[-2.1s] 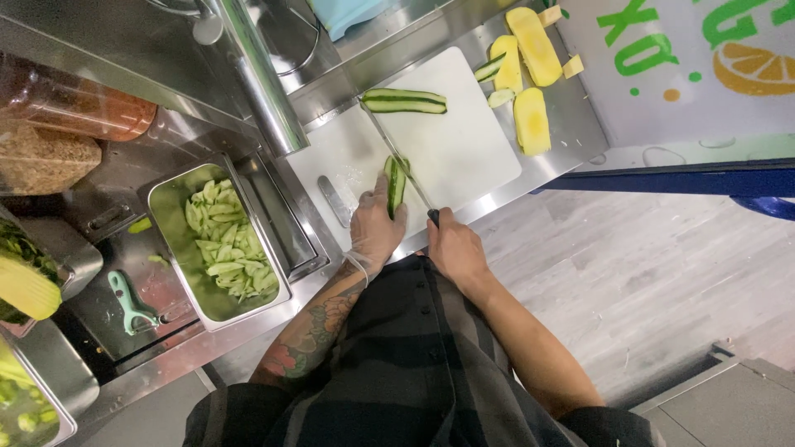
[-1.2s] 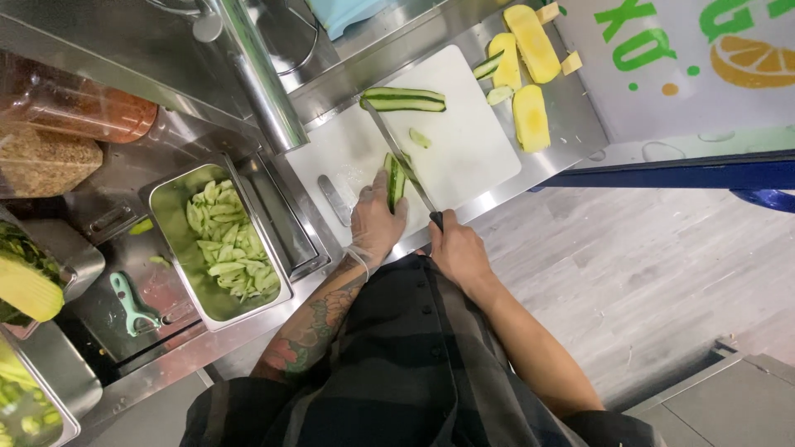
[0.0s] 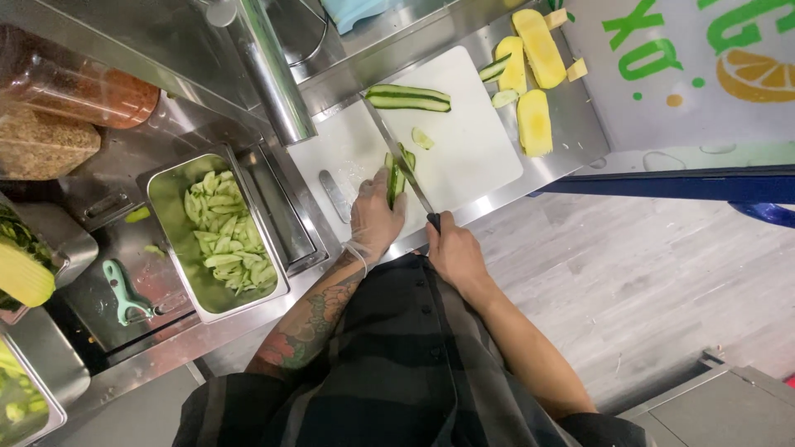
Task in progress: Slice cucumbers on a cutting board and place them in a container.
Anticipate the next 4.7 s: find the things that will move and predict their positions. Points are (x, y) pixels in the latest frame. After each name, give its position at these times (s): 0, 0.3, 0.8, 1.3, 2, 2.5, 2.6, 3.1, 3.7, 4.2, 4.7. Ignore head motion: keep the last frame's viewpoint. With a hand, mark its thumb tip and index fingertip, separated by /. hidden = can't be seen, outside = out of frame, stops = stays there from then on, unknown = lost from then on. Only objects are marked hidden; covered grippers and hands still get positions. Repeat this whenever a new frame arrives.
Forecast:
black-handled kitchen knife: (404, 166) (405, 173) (401, 170) (398, 170) (402, 165) (401, 161) (396, 169) (396, 172) (397, 163) (389, 176) (390, 177)
left hand: (402, 196)/(383, 167) (402, 194)/(385, 164) (399, 209)/(383, 178) (397, 204)/(387, 179) (397, 199)/(389, 176) (397, 200)/(390, 184) (398, 198)/(389, 182) (399, 198)/(389, 183) (396, 205)/(389, 194) stops

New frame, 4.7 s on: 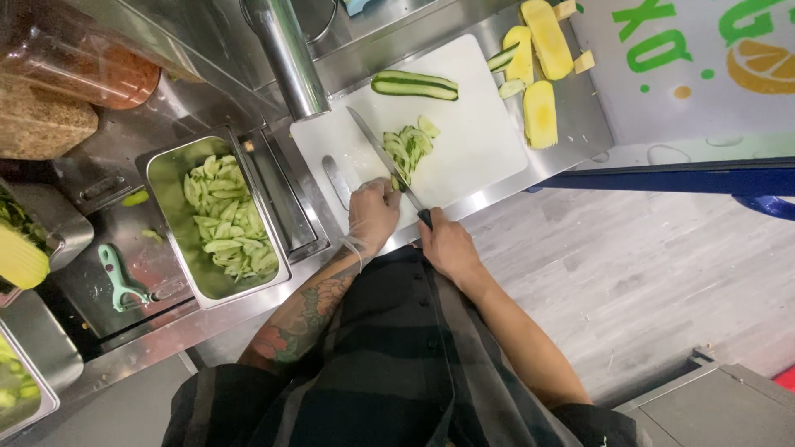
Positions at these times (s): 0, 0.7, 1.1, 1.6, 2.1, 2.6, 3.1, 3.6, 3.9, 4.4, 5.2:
black-handled kitchen knife: (394, 170) (465, 225) (471, 202) (427, 214) (356, 226) (279, 223) (432, 203) (404, 231) (392, 190) (489, 195) (443, 167)
striped cucumber half: (415, 84) (415, 84) (415, 84) (415, 84) (415, 84) (415, 84) (415, 84) (415, 84) (415, 84) (400, 112) (408, 177)
pile of cucumber slices: (409, 147) (417, 150) (419, 155) (416, 142) (298, 176) (213, 225) hidden hidden hidden hidden hidden
left hand: (396, 192)/(391, 189) (421, 220)/(420, 173) (443, 185)/(430, 134) (434, 148)/(428, 131) (319, 164)/(305, 145) (246, 230)/(219, 203) (273, 208)/(248, 180) (361, 180)/(355, 168) (217, 221)/(206, 214) (404, 131)/(364, 104) (400, 212)/(406, 172)
right hand: (421, 226)/(434, 224) (499, 265)/(508, 244) (475, 258)/(469, 268) (430, 253)/(427, 267) (388, 270)/(399, 280) (336, 267)/(349, 267) (443, 265)/(446, 278) (432, 280)/(438, 289) (427, 241)/(431, 232) (516, 250)/(522, 251) (448, 235)/(461, 226)

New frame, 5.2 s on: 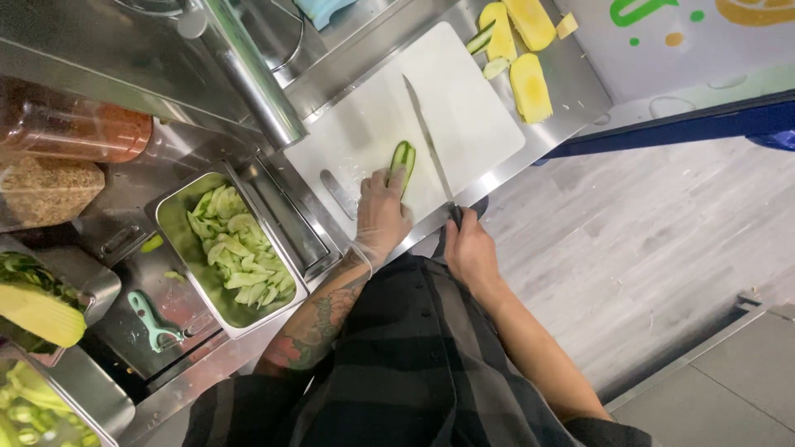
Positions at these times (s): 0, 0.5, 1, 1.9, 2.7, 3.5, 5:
black-handled kitchen knife: (435, 155) (417, 160) (414, 154) (417, 156) (418, 160) (418, 152) (412, 154)
left hand: (398, 206)/(398, 166) (402, 214)/(394, 183) (401, 214)/(395, 184) (402, 204)/(398, 175) (403, 199)/(401, 172) (402, 197)/(401, 167) (404, 190)/(395, 167)
right hand: (449, 222)/(462, 210) (438, 223)/(452, 218) (435, 222)/(448, 217) (433, 220)/(447, 218) (435, 224)/(449, 223) (434, 224)/(448, 221) (429, 218)/(443, 216)

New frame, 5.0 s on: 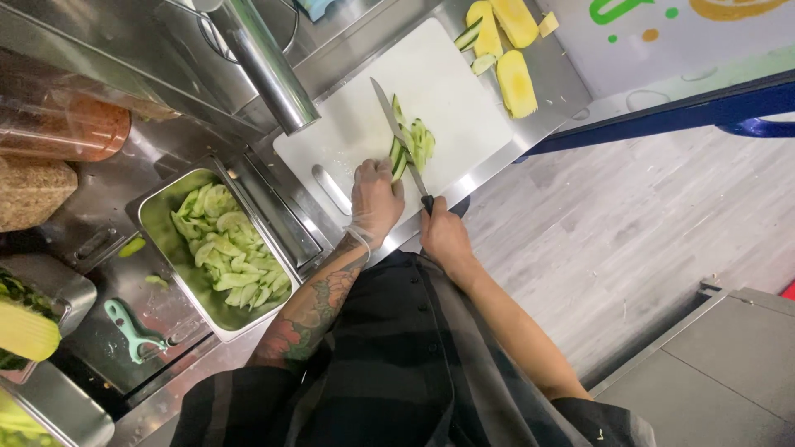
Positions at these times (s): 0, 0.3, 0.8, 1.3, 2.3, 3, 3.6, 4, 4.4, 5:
black-handled kitchen knife: (404, 149) (407, 140) (402, 145) (401, 149) (408, 160) (398, 155) (390, 160) (386, 160) (414, 175) (432, 189)
striped cucumber half: (399, 156) (398, 160) (395, 161) (397, 161) (387, 156) (390, 170) (387, 175) (382, 174) (388, 153) (458, 69)
left hand: (397, 185)/(387, 162) (396, 187)/(387, 168) (395, 184)/(387, 164) (395, 181)/(388, 162) (388, 173)/(376, 149) (391, 186)/(383, 170) (390, 184)/(382, 172) (383, 179)/(375, 168) (405, 145)/(395, 130) (433, 155)/(429, 114)
right hand: (423, 212)/(436, 211) (424, 210)/(437, 208) (421, 211)/(434, 209) (420, 213)/(433, 211) (426, 225)/(439, 222) (421, 223)/(434, 217) (416, 221)/(429, 214) (415, 221)/(426, 212) (436, 226)/(447, 205) (461, 227)/(463, 198)

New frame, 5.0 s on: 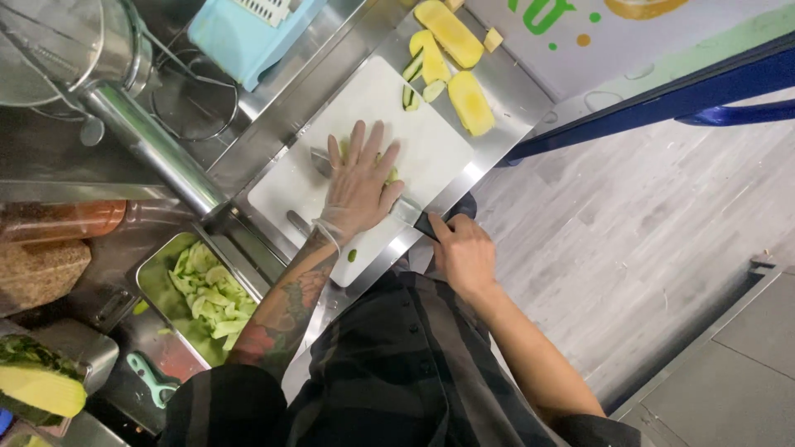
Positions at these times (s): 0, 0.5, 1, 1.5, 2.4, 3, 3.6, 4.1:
black-handled kitchen knife: (402, 209) (459, 195) (395, 213) (330, 247) (399, 191) (388, 208) (370, 195) (345, 107)
pile of cucumber slices: (376, 166) (386, 166) (373, 152) (252, 213) (191, 286) hidden hidden hidden
left hand: (397, 176)/(387, 137) (392, 161)/(369, 127) (386, 160)/(362, 132) (256, 212)/(238, 196) (251, 253)/(223, 243) (345, 178)/(323, 162) (215, 292)/(193, 291) outside
right hand: (437, 242)/(433, 214) (479, 252)/(479, 252) (406, 242)/(409, 254) (351, 282)/(364, 279) (420, 259)/(425, 266) (412, 251)/(422, 265) (383, 246)/(385, 227) (397, 176)/(396, 152)

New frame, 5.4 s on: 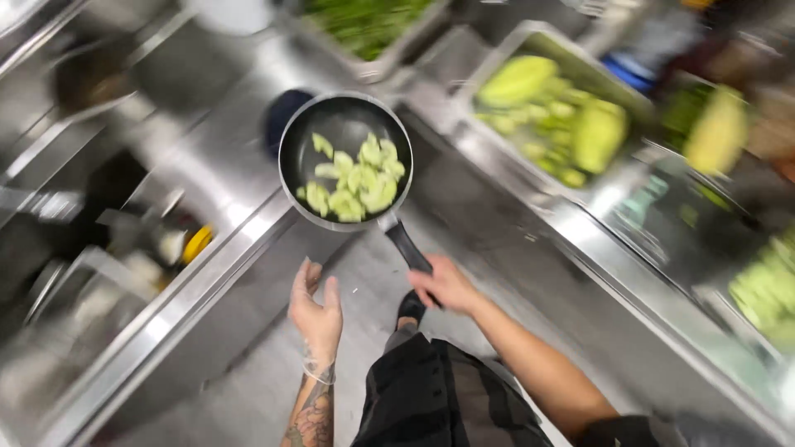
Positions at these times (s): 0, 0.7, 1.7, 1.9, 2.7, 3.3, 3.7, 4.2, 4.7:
black frying pan: (345, 161) outside outside outside outside outside outside outside outside
batch of pale cucumber slices: (354, 180) outside outside outside outside hidden hidden hidden hidden
left hand: (333, 280)/(308, 263) outside outside outside outside outside outside outside outside
right hand: (408, 276)/(419, 287) outside outside outside outside outside outside outside outside

